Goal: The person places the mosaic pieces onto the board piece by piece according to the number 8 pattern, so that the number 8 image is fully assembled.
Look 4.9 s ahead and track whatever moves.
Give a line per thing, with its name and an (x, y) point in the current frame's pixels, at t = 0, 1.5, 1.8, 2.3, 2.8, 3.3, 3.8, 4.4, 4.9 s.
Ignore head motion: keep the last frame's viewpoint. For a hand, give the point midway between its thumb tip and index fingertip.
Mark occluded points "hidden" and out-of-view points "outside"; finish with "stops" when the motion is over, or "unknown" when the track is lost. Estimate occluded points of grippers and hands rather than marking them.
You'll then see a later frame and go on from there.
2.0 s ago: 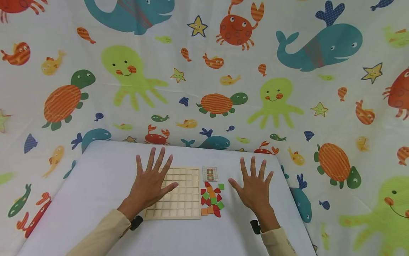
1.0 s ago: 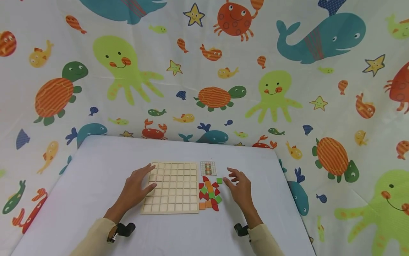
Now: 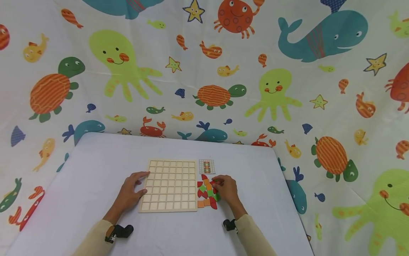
red quarter-circle mosaic piece: hidden hidden (208, 178) (188, 175) (172, 171) (166, 169) stops
right hand: (208, 183) (205, 179) (201, 177) (186, 173) (169, 170) (163, 167) (162, 168) (167, 164) (195, 167)

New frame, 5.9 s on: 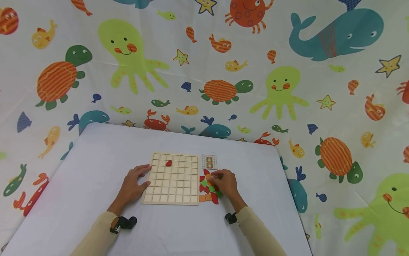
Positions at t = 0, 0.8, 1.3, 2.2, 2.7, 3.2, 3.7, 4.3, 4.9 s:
orange square mosaic piece: (208, 176) (209, 177) (207, 175) (189, 165) (178, 164) stops
right hand: (207, 177) (205, 178) (204, 175) (187, 164) (176, 163) (173, 164) (178, 163) (200, 169) (201, 172)

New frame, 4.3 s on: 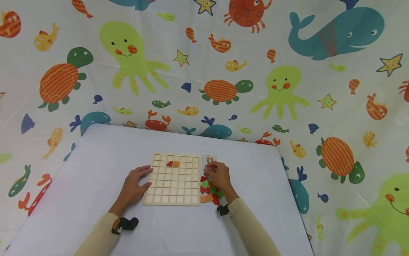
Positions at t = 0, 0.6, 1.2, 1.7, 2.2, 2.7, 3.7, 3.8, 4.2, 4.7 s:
red quarter-circle mosaic piece: (206, 173) (206, 171) (200, 168) (186, 165) (182, 164) stops
right hand: (201, 169) (202, 173) (197, 169) (184, 166) (179, 165) (179, 165) (203, 168) (203, 171) (204, 178) (202, 184)

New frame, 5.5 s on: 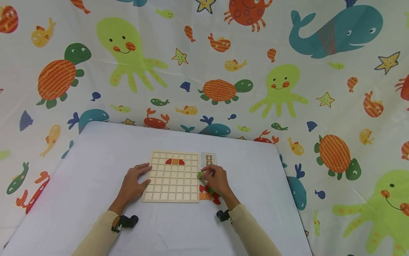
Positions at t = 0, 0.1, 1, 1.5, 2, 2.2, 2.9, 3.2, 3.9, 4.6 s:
green square mosaic piece: (200, 175) (197, 174) (171, 166) (167, 167) stops
green square mosaic piece: (220, 173) (220, 173) (220, 173) (220, 173) (220, 173) (220, 173) (220, 173) (219, 173) (202, 169) (181, 168)
right hand: (198, 174) (195, 172) (168, 166) (165, 166) (179, 165) (189, 166) (218, 172) (217, 173) (200, 168) (179, 167)

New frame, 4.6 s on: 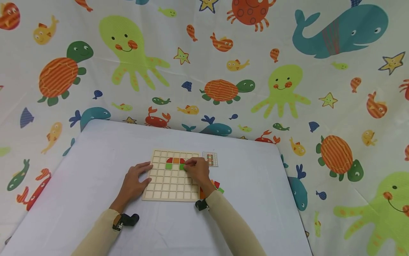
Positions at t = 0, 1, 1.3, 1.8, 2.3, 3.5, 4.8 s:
red quarter-circle mosaic piece: (203, 175) (203, 175) (203, 175) (202, 174) (199, 168) (168, 171) (168, 172)
right hand: (180, 166) (195, 165) (199, 171) (200, 175) (195, 167) (165, 172) (195, 168)

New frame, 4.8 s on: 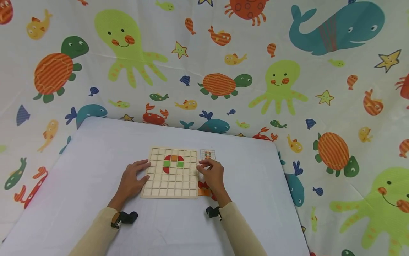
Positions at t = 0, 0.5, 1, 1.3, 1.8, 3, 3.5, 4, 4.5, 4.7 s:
orange square mosaic piece: (209, 180) (209, 180) (210, 180) (208, 177) (191, 171) (173, 170) stops
right hand: (194, 165) (205, 178) (206, 180) (206, 176) (189, 170) (171, 170) (189, 171) (213, 179) stops

